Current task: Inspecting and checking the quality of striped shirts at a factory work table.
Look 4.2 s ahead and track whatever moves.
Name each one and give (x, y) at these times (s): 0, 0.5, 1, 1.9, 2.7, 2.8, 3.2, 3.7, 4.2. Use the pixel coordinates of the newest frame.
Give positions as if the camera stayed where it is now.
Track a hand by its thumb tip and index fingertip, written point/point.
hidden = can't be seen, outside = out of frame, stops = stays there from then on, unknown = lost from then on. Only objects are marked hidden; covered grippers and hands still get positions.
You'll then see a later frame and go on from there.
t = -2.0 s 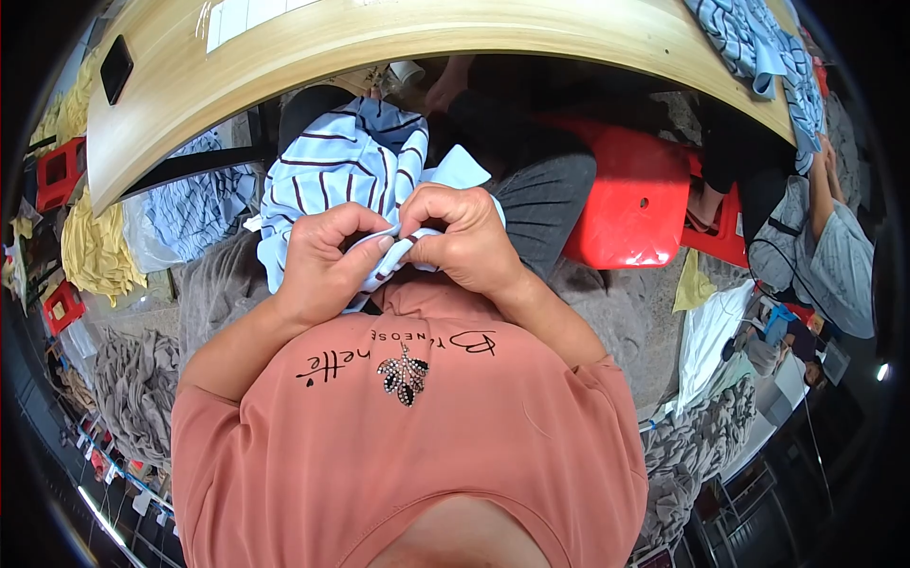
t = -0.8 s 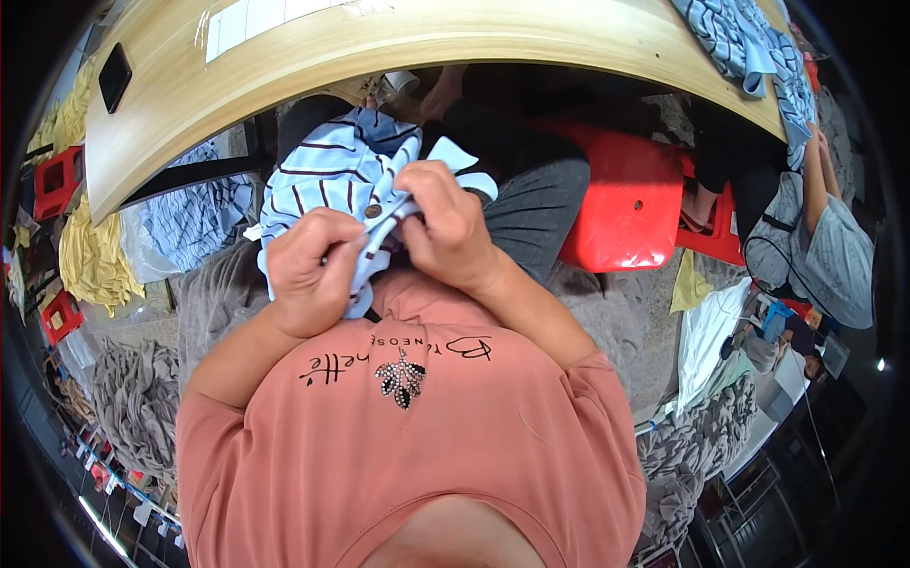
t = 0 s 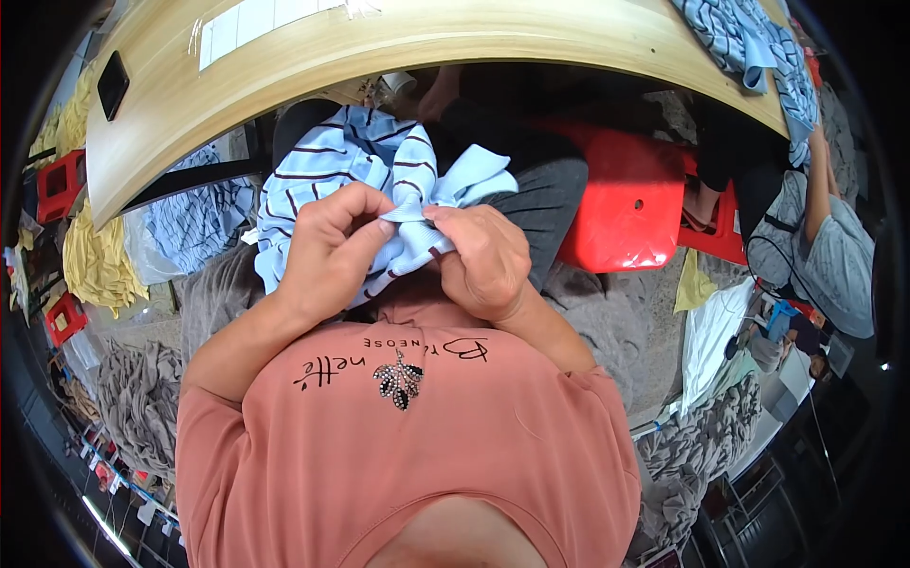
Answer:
light blue striped shirt: (363, 173) (374, 166) (372, 170) (359, 175) (346, 177) (345, 179) (343, 180) (336, 183) (351, 178)
left hand: (387, 228)/(395, 220) (413, 210)/(404, 221) (406, 222)/(406, 231) (382, 241)/(390, 244) (359, 229)/(374, 217) (362, 234)/(372, 221) (328, 233)/(329, 227) (360, 273)/(357, 232) (372, 227)/(377, 229)
right hand: (444, 233)/(439, 212) (428, 264)/(432, 249) (415, 284)/(421, 256) (412, 266)/(406, 250) (401, 231)/(392, 220) (406, 224)/(394, 217) (413, 218)/(395, 199) (394, 261)/(373, 245) (402, 279)/(384, 248)

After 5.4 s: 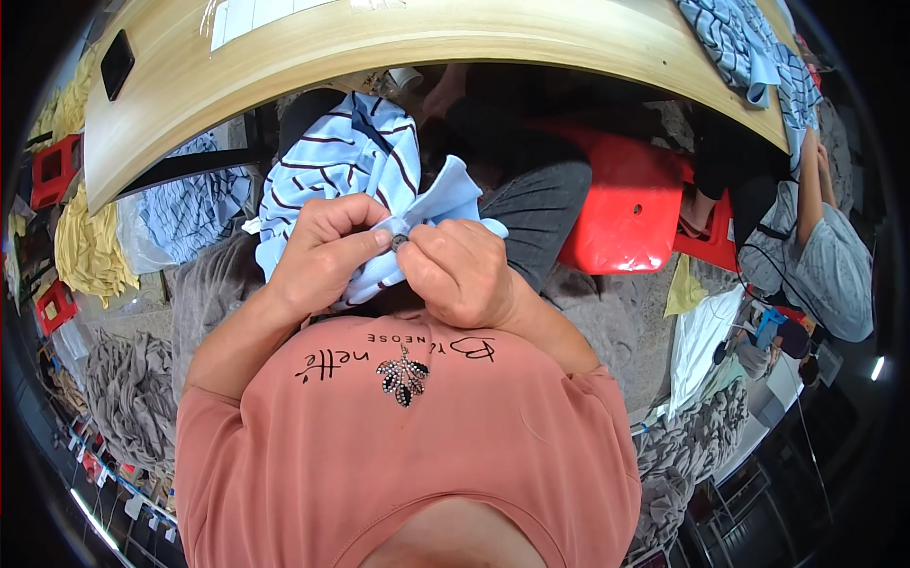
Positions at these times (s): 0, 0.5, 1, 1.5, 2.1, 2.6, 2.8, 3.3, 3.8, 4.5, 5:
light blue striped shirt: (355, 170) (351, 172) (343, 173) (324, 167) (166, 265) (55, 354) (160, 251) stops
light blue striped shirt: hidden hidden hidden hidden hidden outside outside outside hidden (266, 192) (282, 182)
left hand: (385, 236)/(392, 238) (374, 238)/(376, 234) (368, 231)/(375, 225) (362, 223)/(364, 215) (203, 228)/(197, 207) (46, 303)/(42, 305) (290, 57)/(281, 40) unknown
right hand: (413, 271)/(411, 251) (411, 251)/(401, 240) (417, 238)/(396, 225) (406, 213)/(384, 199) (389, 235)/(367, 201) (399, 234)/(395, 217) (424, 224)/(424, 207) (475, 212)/(477, 200) (490, 189)/(506, 158) (400, 284)/(400, 274) (359, 158)/(378, 88)

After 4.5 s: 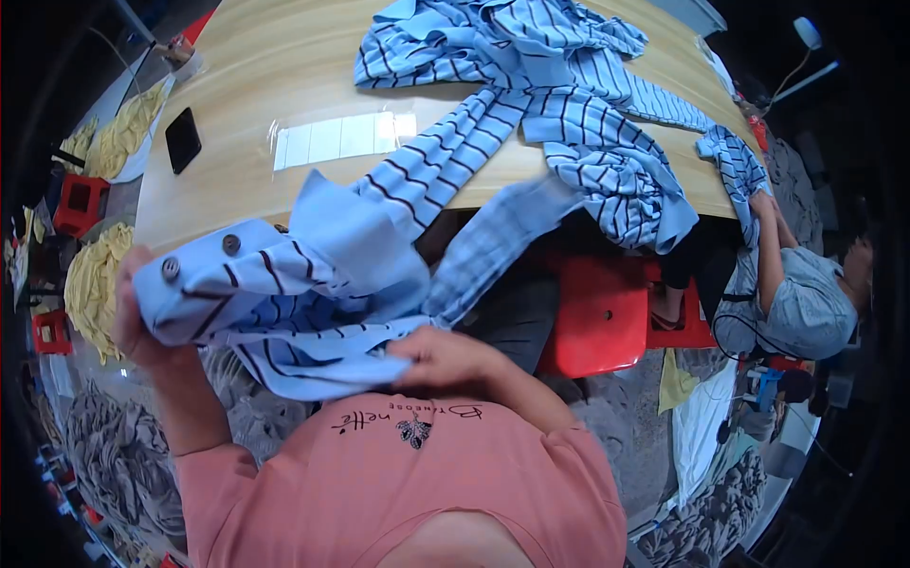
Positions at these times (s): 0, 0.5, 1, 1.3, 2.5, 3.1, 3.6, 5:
light blue striped shirt: (313, 291) (327, 285) (382, 276) (374, 295) (205, 365) (295, 325) (290, 260) (352, 308)
left hand: (120, 282)/(144, 288) (213, 332)/(221, 340) (388, 278)/(386, 272) (388, 285)/(385, 278) (329, 331)/(328, 316) (323, 316)/(320, 299) (326, 245)/(317, 227) (307, 306)/(323, 293)
right hand: (403, 379)/(402, 372) (375, 279)/(391, 227) (361, 414)/(368, 410) (354, 442)/(367, 425) (378, 302)/(373, 290) (389, 268)/(380, 264) (352, 305)/(345, 271) (421, 308)/(420, 285)

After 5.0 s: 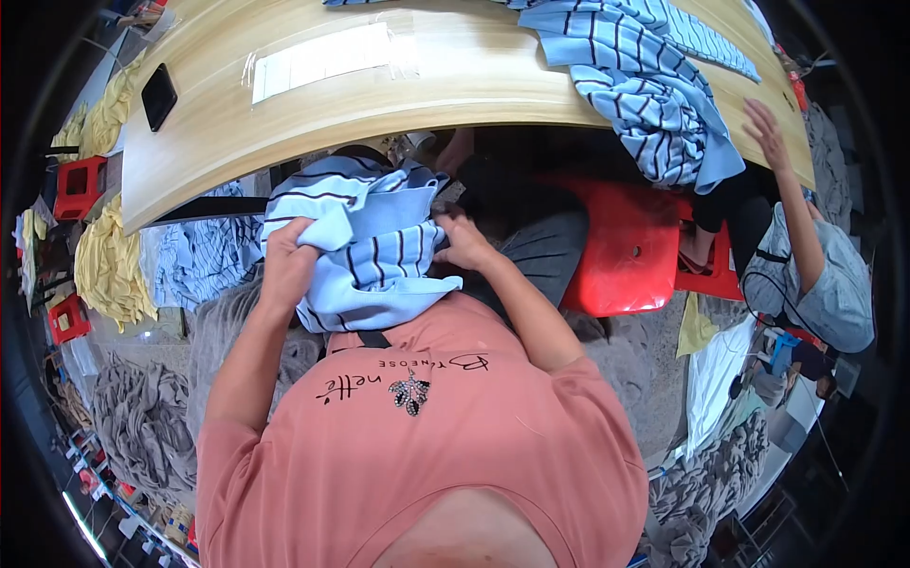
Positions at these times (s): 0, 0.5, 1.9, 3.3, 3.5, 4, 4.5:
light blue striped shirt: (367, 244) (340, 245) (383, 265) (429, 213) (400, 293) (224, 410) (379, 238)
left hand: (317, 248)/(333, 232) (256, 296)/(272, 255) (199, 346)/(223, 336) (253, 244)/(268, 232) (341, 386)/(353, 351) (219, 442)/(191, 413) (454, 310)/(462, 282)
right hand: (441, 240)/(441, 215) (364, 329)/(348, 324) (443, 253)/(433, 225) (580, 189)/(566, 186) (481, 206)/(466, 193) (327, 363)/(298, 357) (448, 206)/(438, 188)

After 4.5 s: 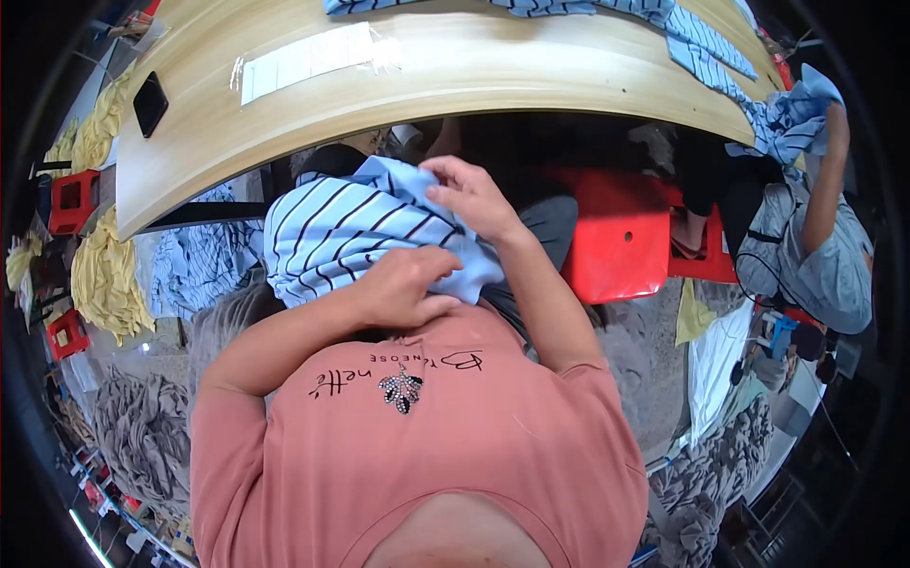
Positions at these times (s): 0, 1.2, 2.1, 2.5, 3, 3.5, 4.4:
light blue striped shirt: (363, 227) (348, 258) (334, 266) (353, 227) (364, 248) (315, 224) (340, 222)
left hand: (440, 295)/(447, 266) (379, 173)/(370, 184) (366, 181)/(367, 176) (378, 150)/(366, 156) (385, 221)/(389, 223) (394, 221)/(393, 226) (385, 270)/(383, 269)
right hand: (430, 193)/(420, 176) (402, 248)/(403, 217) (375, 254)/(382, 249) (395, 211)/(402, 164) (418, 244)/(398, 227) (401, 268)/(386, 254) (399, 278)/(389, 269)

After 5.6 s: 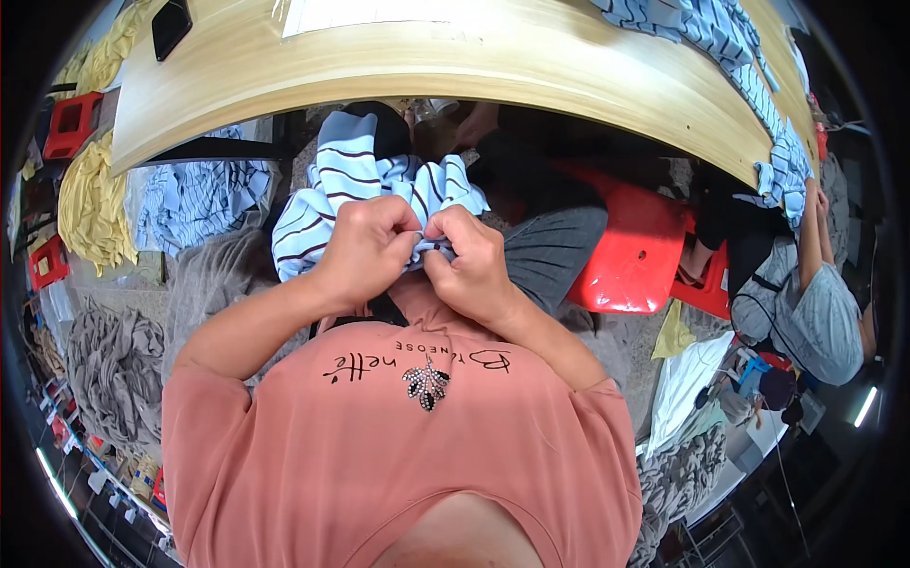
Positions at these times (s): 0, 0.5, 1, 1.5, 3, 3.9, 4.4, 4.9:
light blue striped shirt: (355, 187) (367, 200) (362, 201) (375, 188) (402, 199) (457, 241) stops
left hand: (408, 238)/(408, 234) (398, 246)/(406, 242) (412, 250)/(419, 249) (418, 244)/(418, 232) (411, 265)/(420, 249) (474, 218)/(462, 214) (477, 212)/(471, 212) (482, 229)/(478, 232)
right hand: (435, 247)/(434, 231) (436, 244)/(424, 229) (430, 236)/(424, 227) (447, 245)/(441, 228) (445, 295)/(432, 279) (503, 274)/(515, 263) (495, 284)/(498, 275) (498, 280)/(504, 272)

